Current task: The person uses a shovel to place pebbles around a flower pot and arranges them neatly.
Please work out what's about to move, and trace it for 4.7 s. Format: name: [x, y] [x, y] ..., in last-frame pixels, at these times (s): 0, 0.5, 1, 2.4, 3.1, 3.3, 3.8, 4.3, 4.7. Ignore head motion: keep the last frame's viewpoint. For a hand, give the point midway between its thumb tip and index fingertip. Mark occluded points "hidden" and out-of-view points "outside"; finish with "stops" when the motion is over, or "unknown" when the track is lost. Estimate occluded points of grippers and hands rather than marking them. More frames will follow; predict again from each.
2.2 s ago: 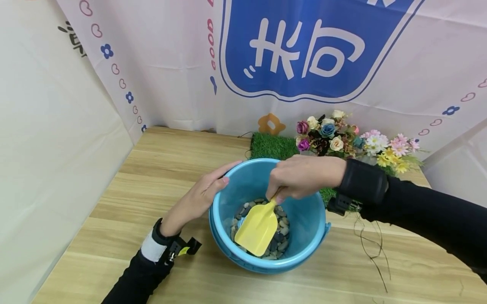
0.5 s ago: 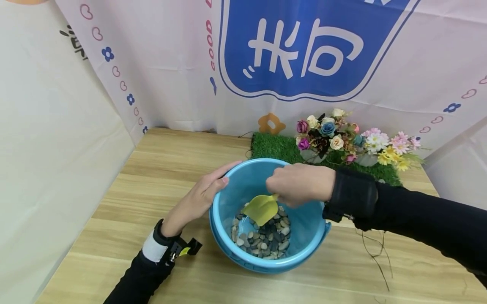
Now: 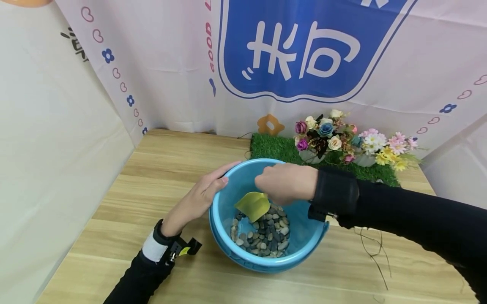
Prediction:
yellow toy shovel: [256, 204] [254, 212] [255, 213] [259, 228] [264, 224] [267, 223] [264, 224] [261, 222] [269, 222]
right hand: [263, 196] [258, 204] [258, 204] [272, 213] [282, 208] [285, 207] [281, 206] [279, 198] [288, 201]

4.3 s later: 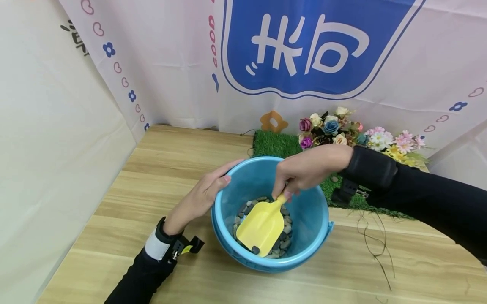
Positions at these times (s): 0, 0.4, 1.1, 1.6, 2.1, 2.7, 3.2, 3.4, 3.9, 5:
yellow toy shovel: [265, 222] [273, 222] [324, 186] [355, 178] [359, 181] [354, 179] [356, 180] [354, 177] [339, 161] [271, 197]
dark gray pebble: [256, 250] [261, 248] [302, 200] [333, 181] [336, 179] hidden hidden hidden [337, 179] hidden
right hand: [283, 198] [292, 201] [340, 178] [369, 178] [371, 183] [365, 183] [365, 183] [365, 182] [354, 170] [287, 187]

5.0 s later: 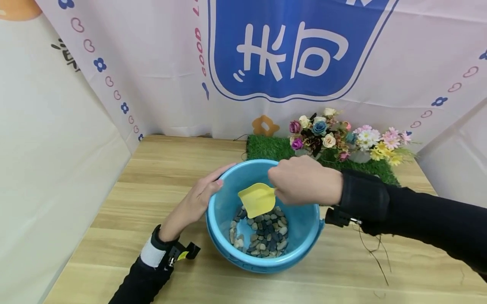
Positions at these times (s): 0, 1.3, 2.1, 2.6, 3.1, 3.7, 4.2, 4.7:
yellow toy shovel: [261, 198] [255, 220] [253, 225] [253, 228] [255, 229] [261, 226] [263, 225] [266, 221]
right hand: [276, 187] [258, 207] [260, 211] [263, 212] [269, 212] [277, 209] [281, 208] [288, 205]

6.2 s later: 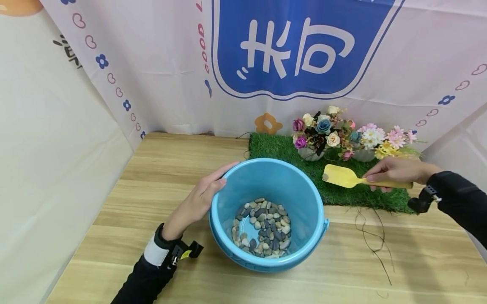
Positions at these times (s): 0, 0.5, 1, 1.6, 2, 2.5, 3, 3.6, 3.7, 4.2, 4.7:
yellow toy shovel: [347, 178] [343, 178] [350, 181] [334, 152] [287, 186] [267, 207] [259, 210] [256, 216] [256, 217] [255, 225] [255, 227]
right hand: [359, 181] [353, 184] [358, 186] [351, 164] [304, 192] [280, 202] [265, 198] [265, 204] [264, 207] [264, 214] [266, 213]

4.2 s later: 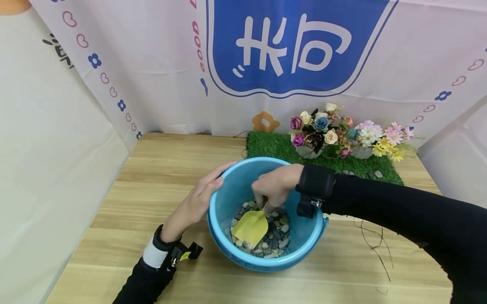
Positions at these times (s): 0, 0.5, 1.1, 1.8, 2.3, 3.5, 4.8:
yellow toy shovel: [253, 225] [254, 227] [256, 227] [261, 224] [265, 224] [297, 193] [338, 170]
cream white pebble: [248, 244] [249, 249] [249, 252] [255, 251] [257, 250] [279, 211] [316, 171]
right hand: [262, 214] [265, 212] [267, 212] [276, 206] [281, 205] [315, 185] [353, 174]

